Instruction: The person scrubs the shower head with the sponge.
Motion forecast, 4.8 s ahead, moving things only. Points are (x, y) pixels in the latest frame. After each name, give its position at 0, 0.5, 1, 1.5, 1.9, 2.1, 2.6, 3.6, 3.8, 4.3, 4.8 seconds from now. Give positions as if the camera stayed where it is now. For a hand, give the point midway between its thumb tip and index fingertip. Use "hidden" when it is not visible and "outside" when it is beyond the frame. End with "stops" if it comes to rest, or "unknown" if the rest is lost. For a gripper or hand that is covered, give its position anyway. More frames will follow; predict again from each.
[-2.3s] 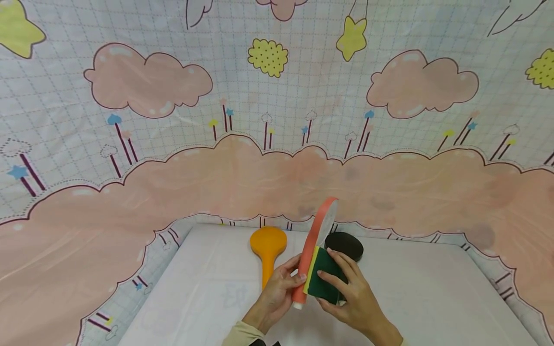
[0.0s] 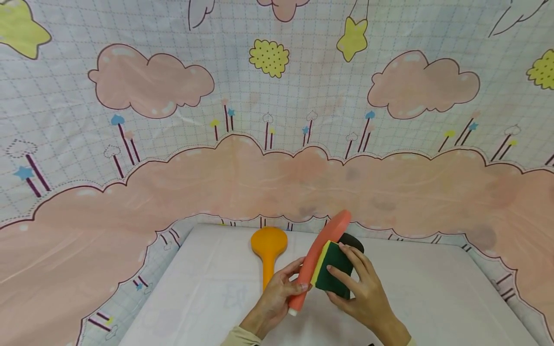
coral pink shower head: (319, 250) (319, 251) (320, 257) (319, 261) (320, 258) (320, 258) (321, 263) (326, 270) (325, 267) (318, 265) (315, 258)
green and yellow sponge: (332, 269) (342, 263) (353, 256) (360, 252) (355, 256) (357, 256) (368, 255) (375, 253) (375, 252) (362, 255) (357, 256)
left hand: (303, 269) (300, 271) (300, 277) (298, 281) (300, 278) (300, 279) (297, 285) (296, 290) (296, 287) (296, 289) (297, 280)
right hand: (321, 279) (330, 273) (344, 266) (350, 259) (345, 264) (346, 263) (361, 259) (373, 250) (370, 252) (355, 261) (345, 262)

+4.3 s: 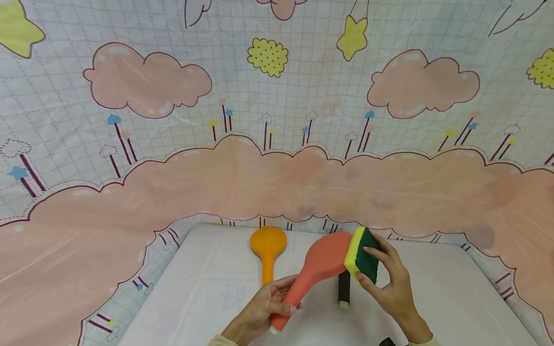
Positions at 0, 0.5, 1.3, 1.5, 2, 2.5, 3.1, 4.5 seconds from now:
coral pink shower head: (317, 265) (315, 259) (316, 256) (316, 255) (316, 253) (318, 259) (316, 255) (312, 247)
green and yellow sponge: (362, 256) (357, 257) (335, 273) (332, 275) (343, 259) (343, 259) (332, 268) (318, 293)
left hand: (295, 290) (296, 281) (301, 279) (301, 279) (301, 279) (305, 283) (305, 278) (299, 269)
right hand: (355, 261) (345, 263) (322, 280) (317, 283) (331, 266) (330, 265) (318, 276) (304, 306)

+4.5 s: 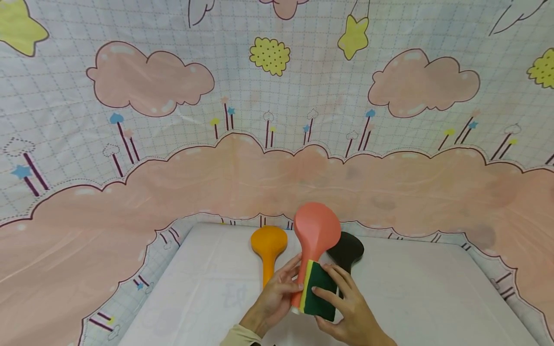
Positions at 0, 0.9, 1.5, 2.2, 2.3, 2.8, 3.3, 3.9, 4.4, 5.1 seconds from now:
coral pink shower head: (313, 245) (314, 243) (313, 242) (307, 244) (307, 245) (306, 247) (306, 248) (306, 251) stops
green and yellow sponge: (319, 290) (330, 271) (320, 283) (334, 290) (339, 288) (357, 286) (361, 287) (361, 289) (359, 291) (358, 284)
right hand: (305, 303) (315, 281) (306, 296) (319, 302) (324, 299) (341, 296) (346, 297) (348, 300) (347, 301) (346, 293)

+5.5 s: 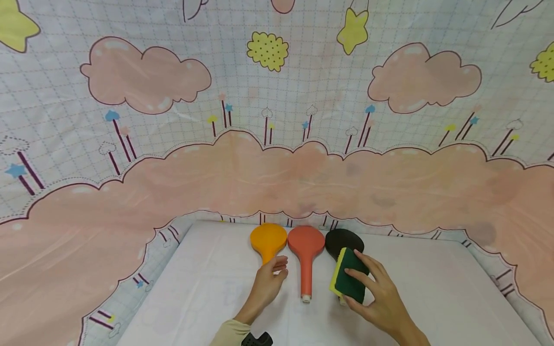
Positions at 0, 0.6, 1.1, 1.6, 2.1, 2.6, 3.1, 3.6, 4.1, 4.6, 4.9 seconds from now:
orange shower head: (268, 249) (268, 249) (269, 250) (266, 250) (264, 251) (270, 240) (288, 237) (304, 236) (310, 236) (310, 239) (312, 242)
green and yellow sponge: (350, 275) (340, 274) (336, 274) (337, 275) (337, 276) (340, 271) (342, 264) (333, 254) (331, 251) (341, 248) (350, 243)
left hand: (282, 263) (261, 262) (264, 269) (258, 271) (254, 268) (260, 264) (273, 264) (286, 265) (293, 266) (292, 270) (291, 273)
right hand: (337, 284) (327, 283) (322, 284) (323, 285) (323, 285) (327, 280) (328, 274) (320, 261) (318, 258) (329, 254) (337, 250)

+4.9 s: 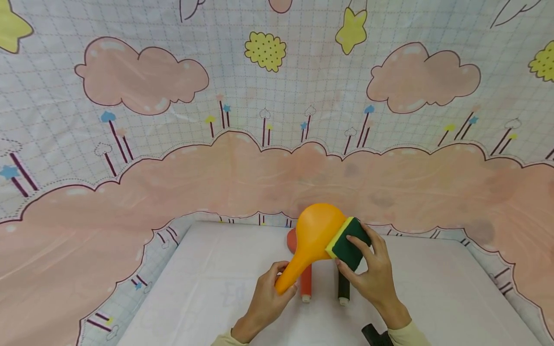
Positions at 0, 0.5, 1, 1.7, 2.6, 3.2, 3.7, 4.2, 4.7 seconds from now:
orange shower head: (311, 243) (311, 241) (313, 241) (314, 256) (316, 253) (318, 259) stops
green and yellow sponge: (349, 244) (338, 254) (346, 256) (361, 246) (349, 257) (356, 245) (357, 241) (345, 249) (344, 249)
left hand: (290, 274) (293, 270) (293, 273) (288, 283) (291, 280) (292, 285) stops
right hand: (336, 251) (326, 260) (335, 265) (352, 256) (338, 266) (345, 253) (346, 250) (333, 259) (331, 259)

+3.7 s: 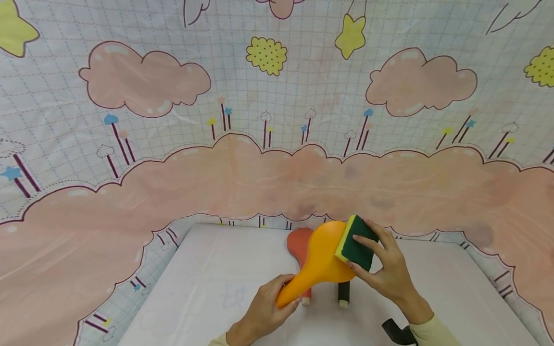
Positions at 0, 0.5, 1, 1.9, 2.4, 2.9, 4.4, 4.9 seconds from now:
orange shower head: (321, 262) (318, 261) (319, 262) (320, 265) (312, 271) (319, 268) (316, 250) (315, 244)
green and yellow sponge: (357, 243) (345, 251) (344, 251) (342, 242) (328, 248) (338, 242) (342, 247) (340, 247)
left hand: (293, 288) (296, 285) (296, 286) (295, 288) (297, 287) (294, 290) (297, 278) (300, 273)
right hand: (346, 252) (333, 261) (331, 261) (331, 250) (315, 258) (327, 250) stops

